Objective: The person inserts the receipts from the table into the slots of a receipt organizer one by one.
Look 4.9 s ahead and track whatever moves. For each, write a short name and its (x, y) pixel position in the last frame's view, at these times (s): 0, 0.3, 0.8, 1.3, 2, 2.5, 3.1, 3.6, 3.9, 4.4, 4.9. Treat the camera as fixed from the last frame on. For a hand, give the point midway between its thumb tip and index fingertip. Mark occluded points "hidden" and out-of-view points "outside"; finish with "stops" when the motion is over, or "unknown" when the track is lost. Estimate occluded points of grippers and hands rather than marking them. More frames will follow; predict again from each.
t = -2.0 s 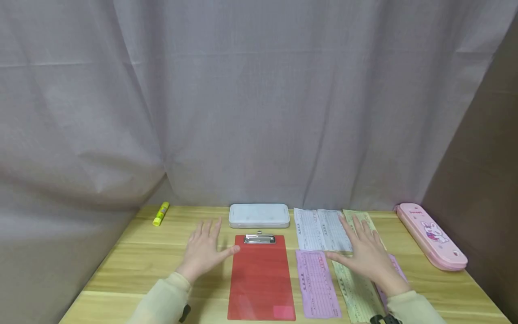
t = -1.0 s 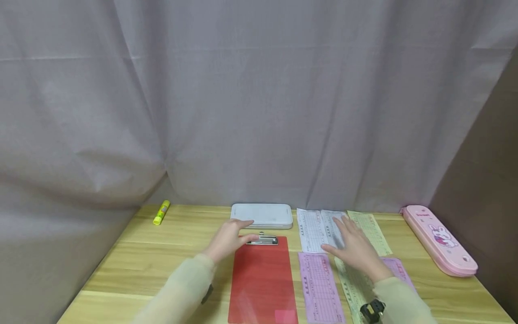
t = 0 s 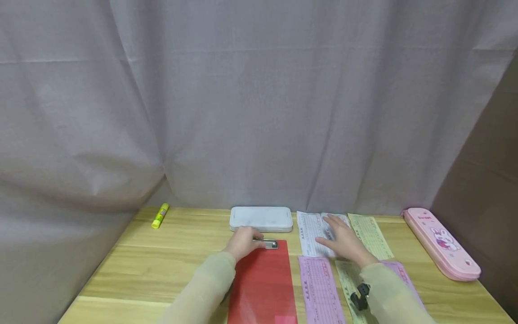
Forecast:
right hand: (328, 226) (325, 224) (321, 217) (317, 215) (318, 216) (318, 217) (317, 218) (319, 218) (319, 215) (328, 212) (337, 216)

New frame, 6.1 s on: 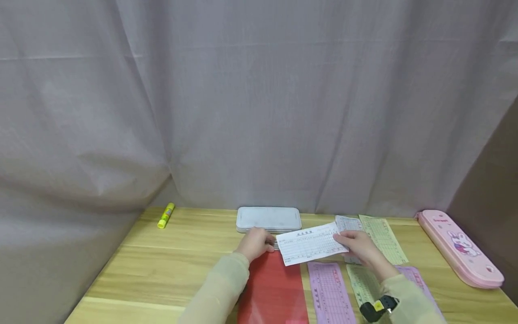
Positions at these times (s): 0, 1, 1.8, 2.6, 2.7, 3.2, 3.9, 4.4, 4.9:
white paper receipt: (312, 244) (287, 268) (273, 265) (269, 274) (269, 271) (271, 260) stops
right hand: (342, 237) (319, 261) (305, 262) (299, 262) (300, 261) (302, 254) (301, 251) (300, 254) (307, 256)

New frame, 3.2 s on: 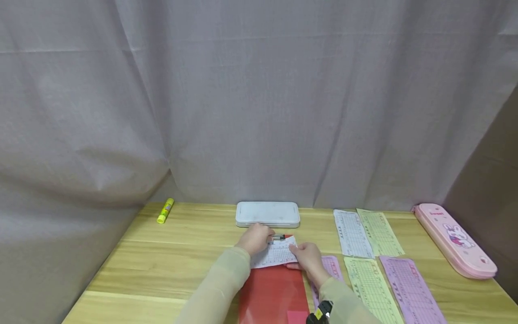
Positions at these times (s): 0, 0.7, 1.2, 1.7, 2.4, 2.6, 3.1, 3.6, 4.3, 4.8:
right hand: (300, 248) (299, 245) (299, 248) (306, 250) (323, 242) (331, 239) (349, 230) (362, 223) (357, 214) (358, 215)

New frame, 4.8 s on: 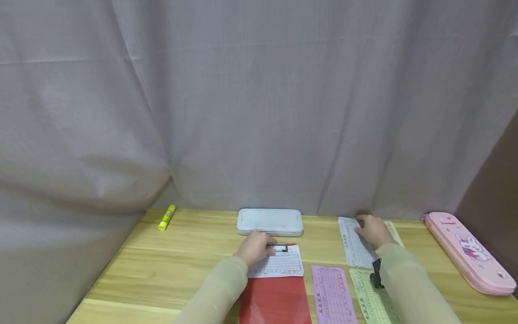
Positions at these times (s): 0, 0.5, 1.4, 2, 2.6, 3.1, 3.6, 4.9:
white paper receipt: (357, 243) (352, 241) (346, 242) (343, 237) (340, 227) (343, 230) (331, 240) (299, 272)
right hand: (365, 223) (360, 222) (356, 221) (365, 219) (372, 224) (377, 232) (368, 243) (335, 268)

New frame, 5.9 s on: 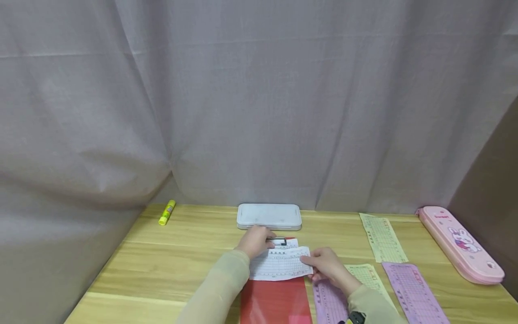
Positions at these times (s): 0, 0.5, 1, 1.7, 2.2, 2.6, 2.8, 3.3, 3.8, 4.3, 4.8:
white paper receipt: (281, 264) (274, 263) (272, 263) (274, 262) (273, 258) stops
right hand: (311, 261) (303, 259) (302, 258) (299, 259) (298, 258) (298, 257) (298, 256) (298, 254) (300, 256) (308, 257) (315, 250)

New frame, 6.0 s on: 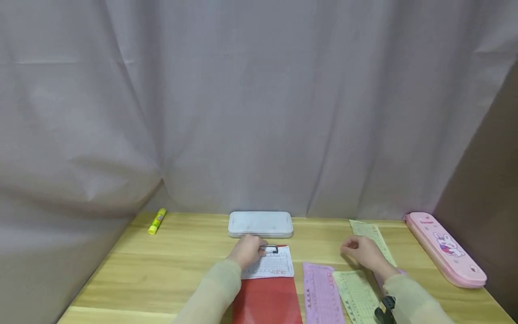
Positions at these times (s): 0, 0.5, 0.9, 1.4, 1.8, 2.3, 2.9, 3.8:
yellow paper receipt: (373, 237) (373, 237) (373, 237) (373, 237) (370, 242) (369, 242) (364, 241) (360, 241)
right hand: (349, 247) (364, 239) (370, 235) (367, 229) (370, 227) (374, 228) (376, 229) (380, 229)

